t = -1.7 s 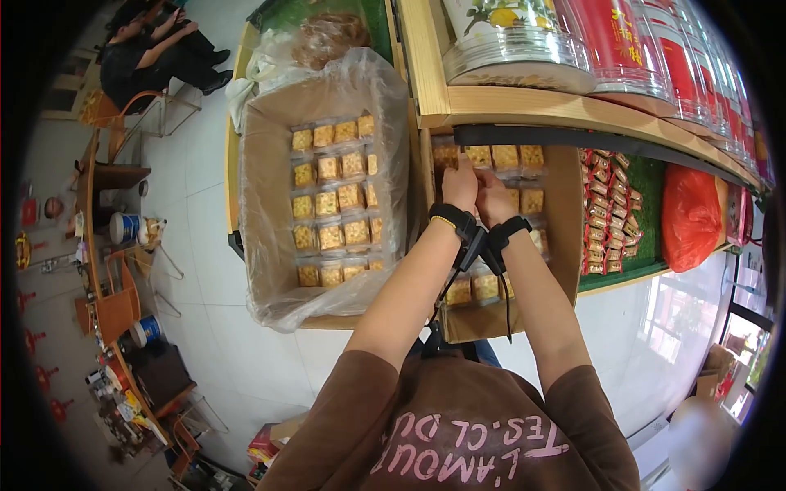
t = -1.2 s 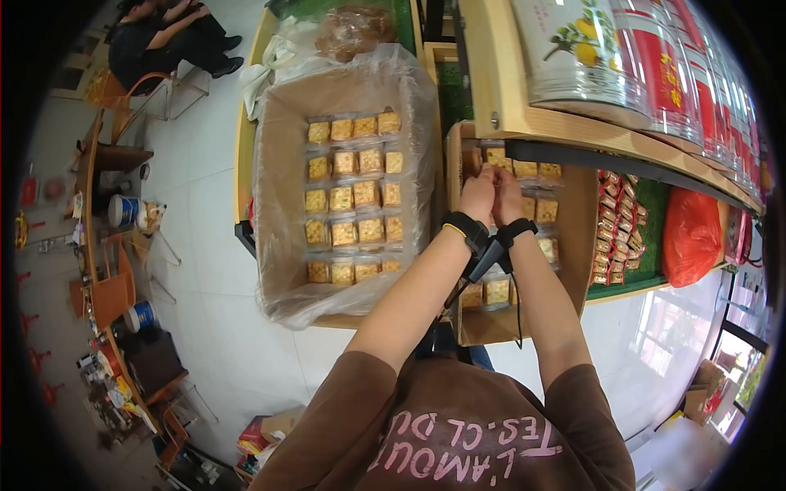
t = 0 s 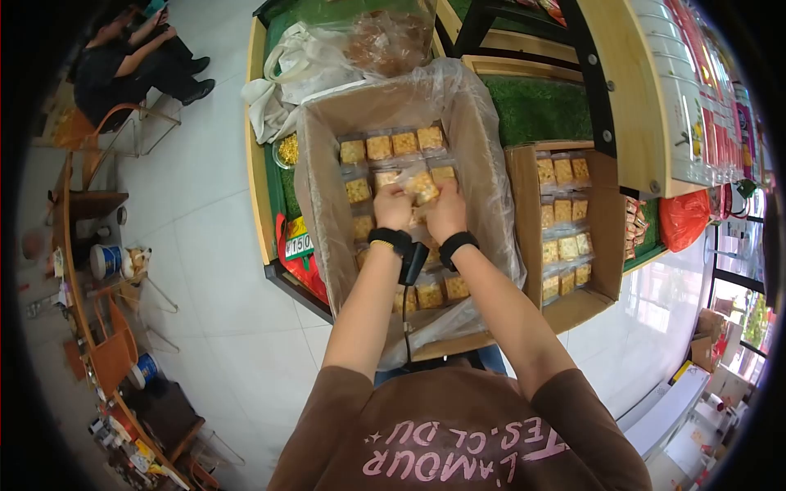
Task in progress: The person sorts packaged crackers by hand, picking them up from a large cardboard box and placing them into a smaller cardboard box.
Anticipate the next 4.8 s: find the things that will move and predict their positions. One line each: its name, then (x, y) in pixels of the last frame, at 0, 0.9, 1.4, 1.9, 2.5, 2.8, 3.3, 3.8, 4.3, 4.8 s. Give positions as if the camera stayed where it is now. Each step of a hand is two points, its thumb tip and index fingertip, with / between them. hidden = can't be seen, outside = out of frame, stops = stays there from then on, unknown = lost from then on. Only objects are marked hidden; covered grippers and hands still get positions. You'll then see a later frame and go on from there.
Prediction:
wrapped square cracker: (421, 187) (445, 171) stops
wrapped square cracker: hidden hidden hidden hidden hidden (580, 225) (462, 210) (416, 179) stops
left hand: (413, 193)/(407, 186) (436, 171)/(428, 167) (463, 168)/(462, 163) (571, 228)/(561, 224) (551, 210)/(549, 217) (579, 240)/(566, 219) (450, 227)/(439, 207) (407, 188)/(400, 177) (405, 188)/(400, 179) (409, 167)/(412, 159)
right hand: (434, 201)/(441, 186) (446, 191)/(449, 180) (472, 217)/(468, 196) (555, 229)/(551, 214) (537, 222)/(535, 214) (587, 234)/(586, 222) (482, 224)/(490, 197) (429, 178)/(431, 169) (425, 186)/(427, 171) (414, 187)/(415, 168)

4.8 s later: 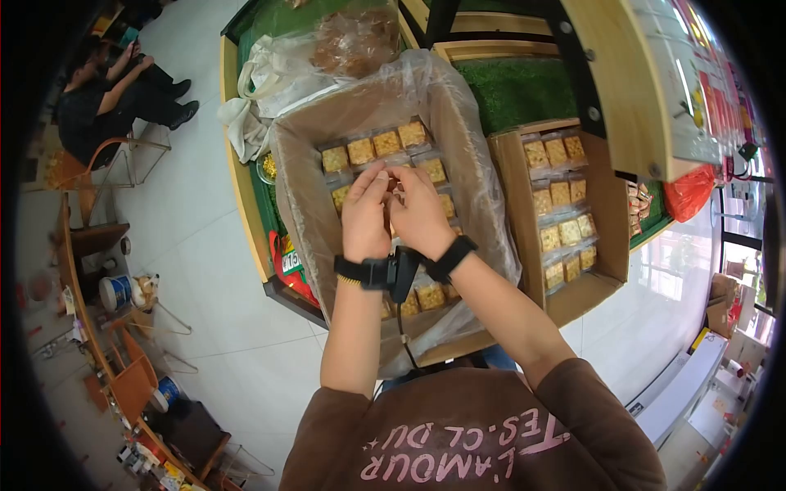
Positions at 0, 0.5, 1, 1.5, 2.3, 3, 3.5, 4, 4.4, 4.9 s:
wrapped square cracker: hidden hidden hidden hidden (562, 201) (375, 188) stops
left hand: (383, 174)/(387, 163) (578, 232)/(559, 209) (545, 169)/(530, 169) (544, 166)/(547, 167) (555, 209)/(541, 192) (369, 202)/(362, 193) (366, 202)/(356, 190) (412, 188)/(417, 171) (581, 175)/(574, 161) (552, 152)/(540, 148)
right hand: (391, 194)/(390, 173) (571, 232)/(565, 218) (554, 187)/(552, 167) (551, 172)/(544, 168) (574, 251)/(569, 243) (389, 203)/(386, 188) (383, 203)/(382, 188) (427, 218)/(420, 193) (576, 186)/(572, 170) (557, 171)/(558, 161)

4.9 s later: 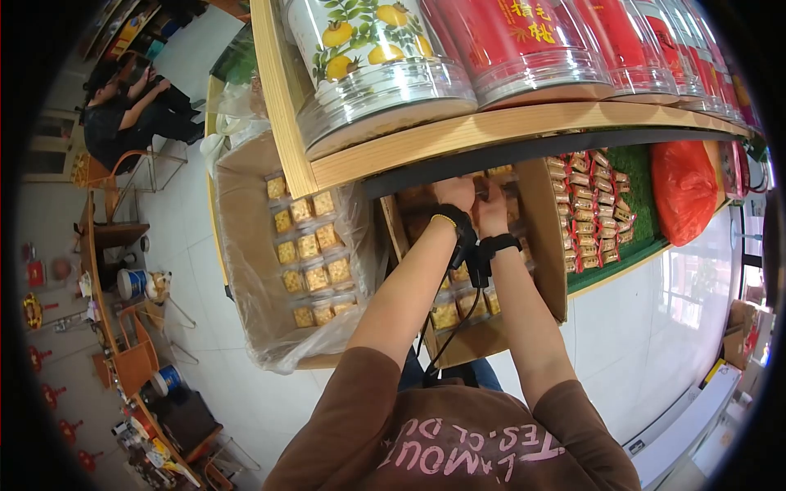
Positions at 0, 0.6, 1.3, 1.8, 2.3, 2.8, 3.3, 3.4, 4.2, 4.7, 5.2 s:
wrapped square cracker: hidden (411, 196) (331, 233) (276, 219) (286, 220) (278, 219) stops
left hand: (465, 170)/(455, 167) (386, 218)/(388, 211) (305, 257)/(311, 248) (248, 243)/(247, 234) (273, 236)/(271, 233) (264, 233)/(271, 228) (274, 304)/(289, 279) (333, 310)/(346, 279) (485, 153)/(488, 149) (474, 187)/(478, 188) (237, 287)/(253, 272)
right hand: (470, 190)/(478, 179) (413, 221)/(412, 208) (304, 251)/(305, 241) (267, 231)/(271, 224) (285, 224)/(285, 213) (272, 223)/(273, 218) (282, 303)/(277, 288) (347, 305)/(341, 286) (487, 184)/(506, 157) (489, 200)/(488, 192) (272, 287)/(260, 268)

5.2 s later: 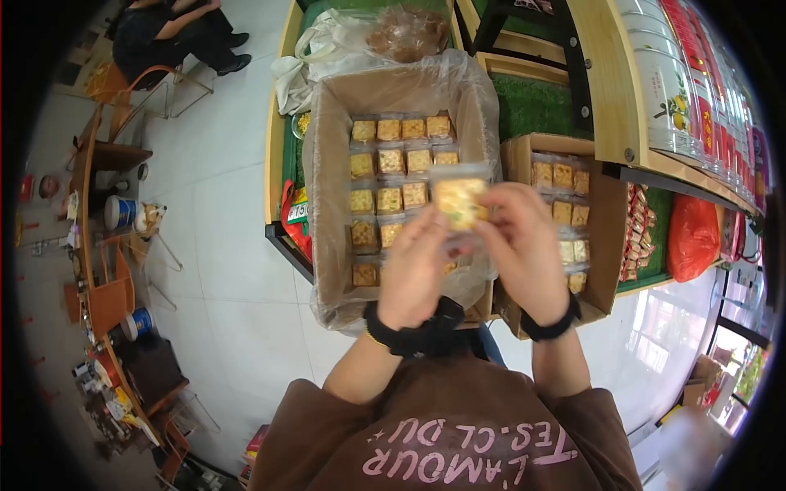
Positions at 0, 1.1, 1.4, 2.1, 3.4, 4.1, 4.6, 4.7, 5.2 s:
wrapped square cracker: (459, 201) (449, 196) stops
wrapped square cracker: hidden hidden hidden hidden (501, 211) (416, 194) stops
left hand: (441, 215)/(461, 203) (439, 202)/(431, 196) (431, 188)/(429, 187) (572, 187)/(569, 190) (492, 221)/(480, 183) (405, 201)/(402, 188) (406, 196)/(401, 186) (403, 184)/(400, 176) (578, 199)/(579, 190)
right hand: (490, 224)/(488, 200) (443, 211)/(447, 200) (435, 204)/(440, 188) (563, 195)/(559, 178) (521, 224)/(528, 193) (426, 193)/(428, 180) (424, 195)/(427, 180) (417, 191)/(422, 175) (585, 213)/(577, 196)

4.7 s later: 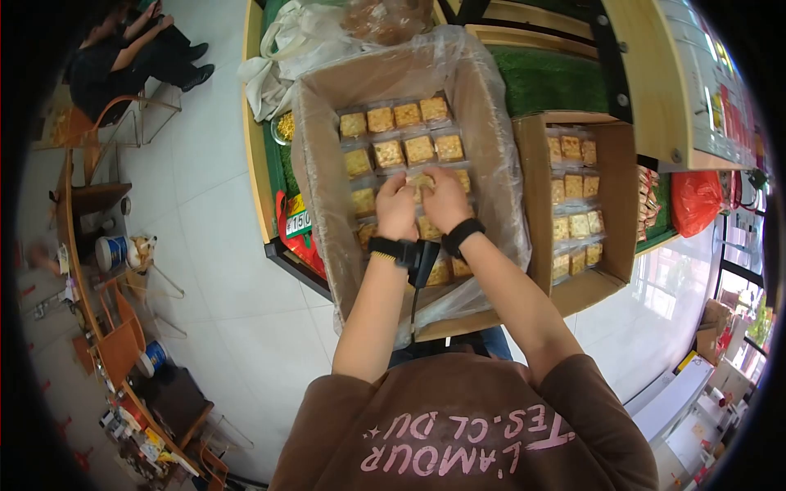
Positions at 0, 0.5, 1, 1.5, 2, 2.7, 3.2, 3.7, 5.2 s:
wrapped square cracker: hidden hidden hidden (584, 159) (493, 228) (394, 194) stops
left hand: (411, 181)/(405, 172) (614, 191)/(610, 177) (563, 143)/(551, 145) (591, 172)/(587, 169) (471, 264)/(466, 237) (390, 207)/(385, 199) (387, 203)/(384, 195) (614, 220)/(600, 194) (552, 221)/(546, 200)
right hand: (427, 187)/(430, 168) (615, 199)/(604, 180) (555, 164)/(551, 154) (591, 176)/(590, 166) (513, 252)/(525, 218) (405, 203)/(409, 192) (403, 210)/(404, 192) (603, 208)/(597, 191) (579, 230)/(575, 207)

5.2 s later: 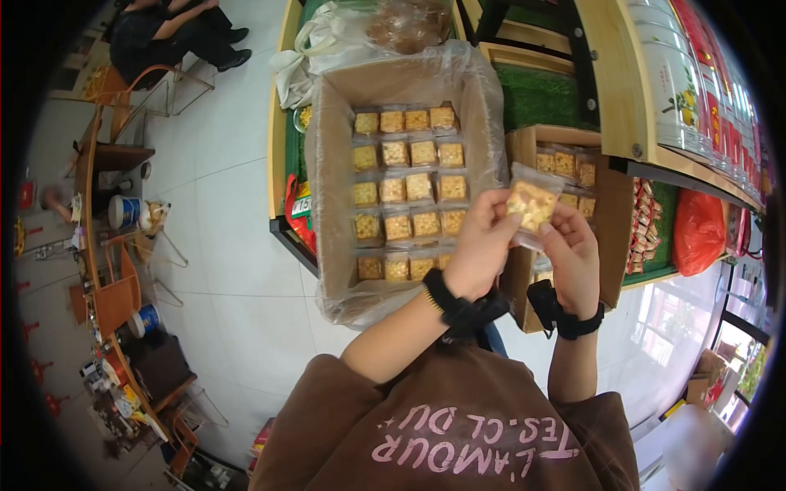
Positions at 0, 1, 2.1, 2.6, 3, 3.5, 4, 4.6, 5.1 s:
wrapped square cracker: (532, 204) (366, 191) stops
wrapped square cracker: (587, 206) (587, 206) (587, 206) (587, 206) (596, 209) (615, 218) (423, 204) (459, 217) (455, 218)
left hand: (518, 215)/(517, 197) (369, 207)/(369, 206) (609, 217)/(602, 215) (591, 193)/(589, 194) (600, 199)/(597, 204) (617, 231)/(611, 222) (416, 205)/(420, 200) (451, 221)/(447, 217) (446, 216)/(448, 218)
right hand: (546, 227)/(545, 206) (375, 195)/(379, 188) (586, 220)/(592, 211) (581, 211)/(595, 202) (590, 204)/(585, 197) (614, 253)/(625, 225) (421, 228)/(425, 195) (448, 230)/(454, 220) (442, 231)/(451, 218)

